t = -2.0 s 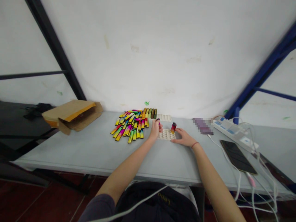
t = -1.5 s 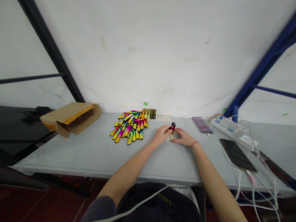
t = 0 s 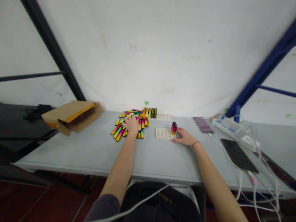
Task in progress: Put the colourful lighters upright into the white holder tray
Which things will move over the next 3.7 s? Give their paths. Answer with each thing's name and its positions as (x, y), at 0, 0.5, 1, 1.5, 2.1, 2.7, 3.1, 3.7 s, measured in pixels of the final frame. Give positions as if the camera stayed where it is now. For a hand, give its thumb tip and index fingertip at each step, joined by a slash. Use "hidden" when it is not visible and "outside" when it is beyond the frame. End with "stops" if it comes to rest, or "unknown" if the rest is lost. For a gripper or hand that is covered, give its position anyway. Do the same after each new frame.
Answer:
purple and yellow lighter: hidden (144, 118) (150, 119) (150, 121) (147, 121) (155, 123) (173, 129) (174, 129)
left hand: (138, 118)/(137, 117) (143, 111)/(145, 113) (153, 117)/(153, 122) (148, 115)/(150, 122) (145, 116)/(148, 121) (153, 115)/(156, 119) (172, 129)/(173, 127) (163, 124)/(162, 122)

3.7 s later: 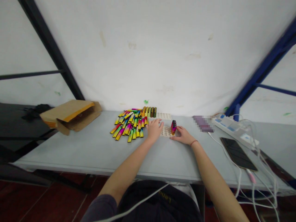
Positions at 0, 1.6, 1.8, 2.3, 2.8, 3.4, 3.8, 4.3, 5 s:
red and yellow lighter: hidden hidden (152, 120) (153, 122) (153, 122) (153, 120) (160, 120) (173, 129) (174, 131)

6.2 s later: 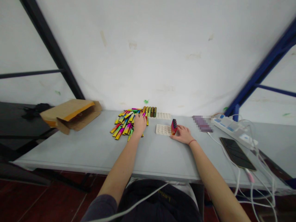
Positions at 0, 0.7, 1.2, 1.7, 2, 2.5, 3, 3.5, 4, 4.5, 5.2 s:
magenta and yellow lighter: (143, 115) (154, 123) (154, 123) (151, 123) (159, 121) (167, 126) stops
red and yellow lighter: hidden hidden hidden hidden hidden hidden hidden hidden (146, 117) (148, 116) (154, 120)
left hand: (144, 117)/(144, 115) (152, 116)/(155, 124) (151, 118)/(154, 125) (149, 115)/(153, 123) (159, 118)/(159, 119) (166, 124)/(167, 122) (168, 125)/(169, 123) (146, 119)/(143, 120) (146, 118)/(147, 116) (151, 116)/(150, 117) (152, 112)/(155, 122)

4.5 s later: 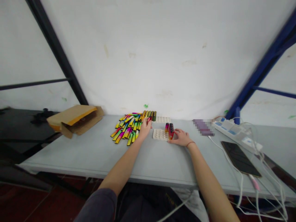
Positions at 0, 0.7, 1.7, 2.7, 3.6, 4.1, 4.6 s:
red and yellow lighter: (148, 120) (154, 125) (157, 129) (157, 128) (168, 131) stops
left hand: (151, 121)/(150, 121) (152, 116)/(154, 126) (156, 122)/(157, 127) (157, 121)/(158, 123) (167, 129)/(169, 126) (167, 129)/(170, 127) (151, 126)/(151, 127)

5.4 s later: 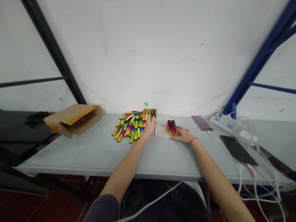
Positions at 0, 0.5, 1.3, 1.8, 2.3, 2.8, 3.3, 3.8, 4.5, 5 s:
yellow gradient lighter: (152, 118) (153, 121) (152, 122) (156, 123) (165, 126) (168, 128) stops
left hand: (154, 117)/(154, 117) (151, 115)/(154, 124) (149, 118)/(153, 123) (154, 116)/(157, 120) (165, 123)/(166, 121) (169, 126)/(170, 123) (164, 123)/(165, 119) (147, 124)/(147, 124) (149, 123)/(149, 121) (149, 115)/(150, 117)

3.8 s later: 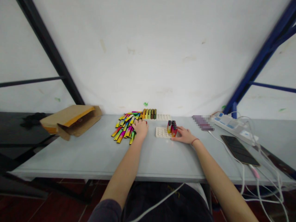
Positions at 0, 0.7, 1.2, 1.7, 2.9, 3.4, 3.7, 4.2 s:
red and yellow lighter: hidden (150, 120) (148, 117) (148, 120) (147, 120) (162, 124) (169, 128) (170, 129)
left hand: (146, 124)/(146, 124) (149, 123)/(149, 122) (149, 115)/(150, 117) (144, 112)/(150, 121) (144, 116)/(147, 121) (163, 119)/(163, 123) (170, 126)/(171, 125) (157, 124)/(159, 123)

